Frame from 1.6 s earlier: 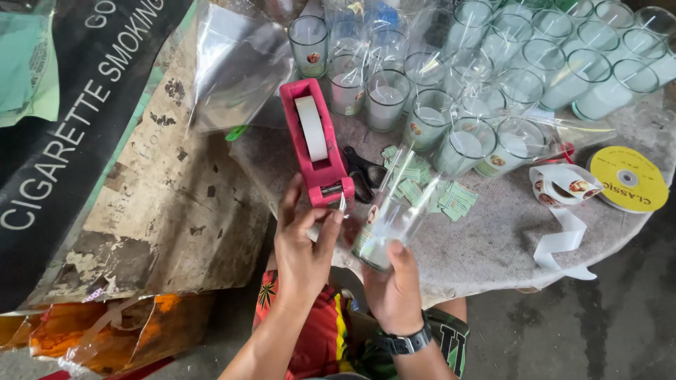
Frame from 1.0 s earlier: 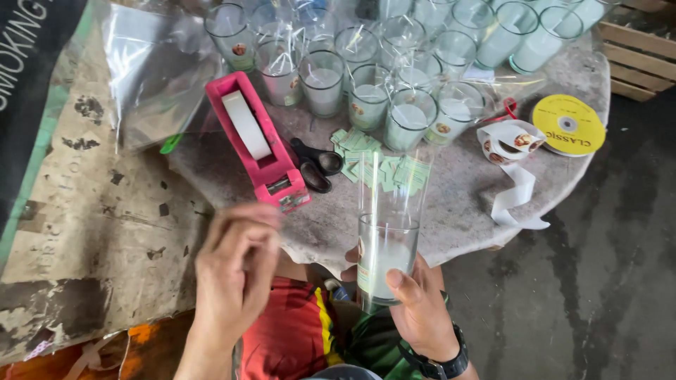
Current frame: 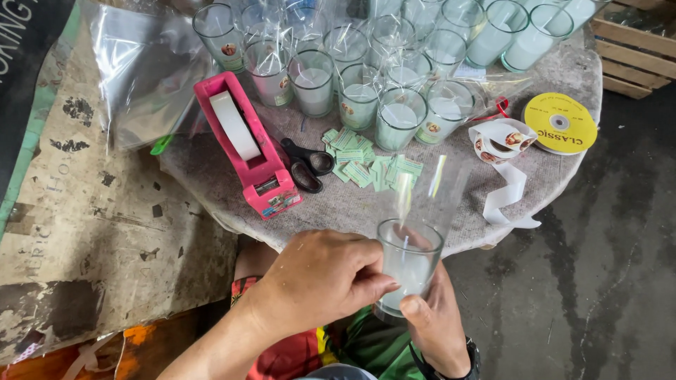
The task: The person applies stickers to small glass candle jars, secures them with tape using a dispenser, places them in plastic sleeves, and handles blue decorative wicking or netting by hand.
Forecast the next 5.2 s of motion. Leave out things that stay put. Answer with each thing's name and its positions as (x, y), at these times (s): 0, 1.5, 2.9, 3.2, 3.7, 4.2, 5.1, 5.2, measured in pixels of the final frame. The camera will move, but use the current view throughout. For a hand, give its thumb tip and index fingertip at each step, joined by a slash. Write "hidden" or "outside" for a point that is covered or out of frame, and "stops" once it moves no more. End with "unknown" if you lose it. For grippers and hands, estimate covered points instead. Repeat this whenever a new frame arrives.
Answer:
glass candle jar in clear sleeve: (407, 268) (428, 271) (411, 226) (411, 226) (411, 223) (419, 223) (440, 218) (441, 218)
left hand: (393, 283)/(362, 278) (403, 267)/(422, 245) (299, 215)/(295, 215) (297, 221)/(294, 226) (264, 215)/(266, 221) (259, 230)/(264, 229) (435, 234)/(438, 235) (437, 233)/(439, 234)
right hand: (409, 303)/(399, 231) (465, 276)/(449, 232) (286, 272)/(273, 236) (306, 283)/(304, 270) (395, 242)/(436, 208) (417, 248)/(450, 192) (419, 269)/(470, 186) (415, 260)/(467, 186)

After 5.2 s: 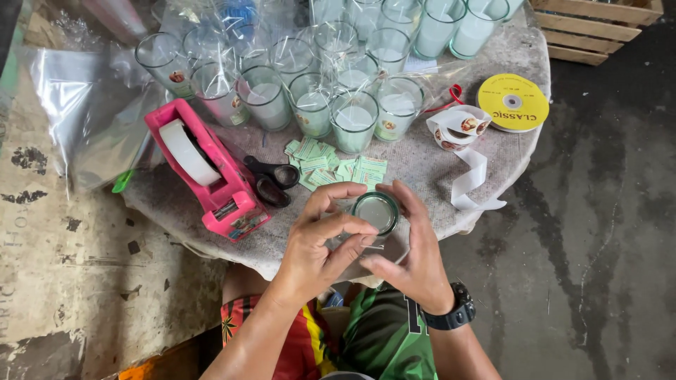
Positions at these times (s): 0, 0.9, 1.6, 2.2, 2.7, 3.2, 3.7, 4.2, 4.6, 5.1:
glass candle jar in clear sleeve: (374, 216) (369, 217) (377, 217) (372, 217) (368, 216) (363, 207) stops
left hand: (368, 233)/(371, 233) (386, 233)/(382, 227) (390, 187)/(379, 191) (367, 159)/(352, 174) (363, 261)/(330, 210) (189, 206)/(172, 189) (203, 189)/(211, 194) (237, 241)/(239, 245) (229, 234)/(223, 225) (311, 259)/(309, 253)
right hand: (357, 261)/(398, 181) (368, 239)/(378, 186) (368, 243)/(395, 208) (361, 237)/(371, 194) (346, 241)/(381, 189) (344, 294)/(365, 260) (254, 296)/(232, 253) (248, 288)/(234, 247) (300, 306)/(292, 287) (382, 241)/(395, 197)

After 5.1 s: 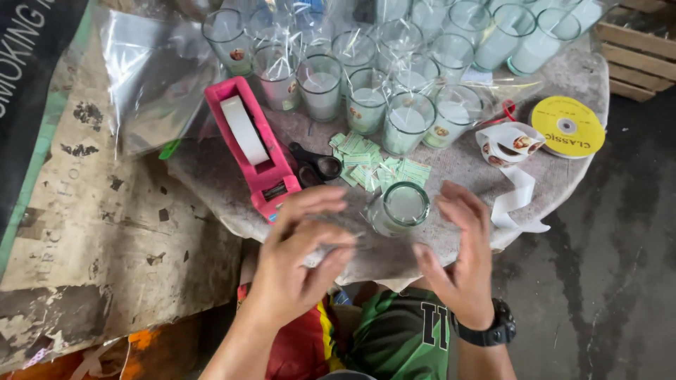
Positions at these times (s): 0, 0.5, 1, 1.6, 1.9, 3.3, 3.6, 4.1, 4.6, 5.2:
left hand: (350, 249)/(349, 243) (406, 227)/(407, 229) (411, 222)/(410, 222) (418, 219)/(407, 214) (418, 219)/(412, 213) (393, 143)/(388, 156) (438, 285)/(427, 233) (442, 263)/(419, 187) (433, 253)/(408, 180) (389, 262)/(358, 217)
right hand: (418, 243)/(437, 201) (414, 228)/(420, 200) (393, 238)/(423, 198) (398, 226)/(427, 166) (397, 226)/(416, 164) (390, 220)/(397, 169) (424, 224)/(394, 177) (408, 231)/(401, 177) (398, 227)/(403, 175) (401, 238)/(422, 190)

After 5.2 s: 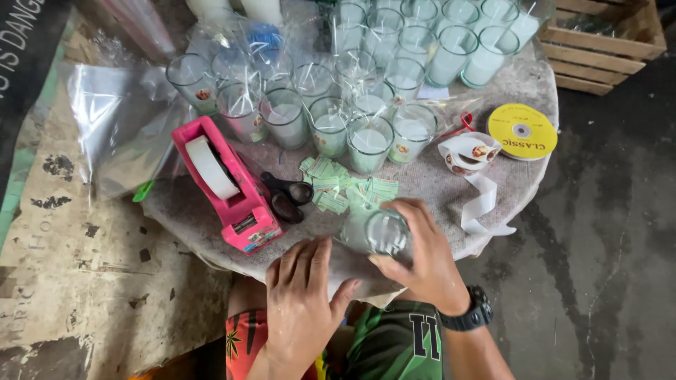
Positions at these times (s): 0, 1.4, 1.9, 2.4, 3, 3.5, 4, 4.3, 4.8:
glass candle jar in clear sleeve: (377, 232) (462, 233) (458, 78) (444, 91) stops
glass candle jar with sticker: (194, 83) (194, 83) (194, 83) (194, 83) (182, 85) (237, 66) (394, 234) stops
clear plastic wrapping sheet: hidden hidden hidden hidden hidden hidden (136, 94) (141, 104) (144, 113)
left hand: (359, 280)/(327, 239) (310, 294)/(316, 281) (346, 275)/(341, 260) (324, 275)/(325, 265) (317, 271)/(322, 263) (110, 256)/(150, 256) (168, 130)/(145, 138) (139, 114)/(139, 118) (124, 87)/(114, 94)
right hand: (370, 255)/(386, 207) (459, 257)/(484, 213) (438, 94)/(470, 73) outside (179, 100)/(175, 54) (245, 86)/outside (380, 253)/(390, 201) stops

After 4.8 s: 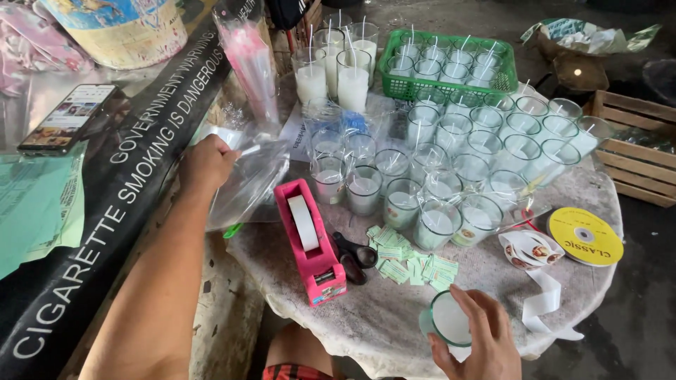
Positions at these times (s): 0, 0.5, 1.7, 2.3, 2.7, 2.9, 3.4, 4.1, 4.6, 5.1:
glass candle jar with sticker: (448, 319) (447, 317) (453, 316) (453, 316) (453, 316) (453, 316) (448, 315) (489, 370) (496, 379) (503, 378)
clear plastic wrapping sheet: (245, 174) (241, 164) (239, 138) outside outside (380, 379) outside (389, 305) (395, 309) (416, 316)
left hand: (238, 153)/(229, 157) (260, 194)/(265, 193) (222, 93)/(210, 125) outside outside (363, 350)/(362, 351) outside (385, 291)/(390, 287) (378, 282)/(372, 284) (353, 259)/(345, 257)
right hand: (434, 336)/(455, 289) (433, 335)/(455, 290) (438, 338)/(482, 298) outside/(479, 365) outside outside/(534, 371) (432, 343)/(469, 295) outside/(485, 327) outside/(488, 329) outside/(500, 333)

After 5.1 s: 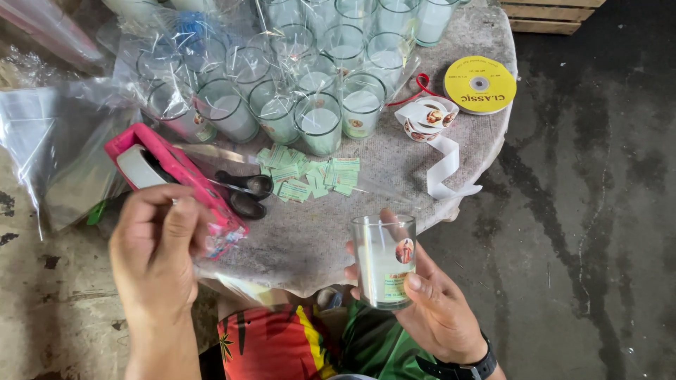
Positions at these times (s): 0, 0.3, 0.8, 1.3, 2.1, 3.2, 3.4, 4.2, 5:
glass candle jar with sticker: (386, 262) (376, 266) (377, 271) (342, 271) (248, 248) (354, 296) (360, 282) (403, 236) (387, 222)
clear plastic wrapping sheet: (290, 232) (307, 238) (362, 252) (342, 245) (252, 227) (317, 284) (327, 274) (394, 240) (389, 205)
left hand: (181, 199)/(179, 199) (321, 329)/(308, 288) (379, 314)/(381, 259) (154, 229)/(153, 233) (201, 265)/(206, 266) (221, 299)/(230, 300) (214, 328)/(221, 325) (261, 349)/(252, 345) (353, 280)/(332, 292)
right hand: (408, 275)/(386, 216) (399, 279)/(380, 219) (395, 295)/(380, 224) (359, 296)/(344, 235) (256, 271)/(257, 214) (367, 316)/(349, 239) (368, 300)/(356, 226) (426, 251)/(401, 207) (392, 233)/(389, 206)

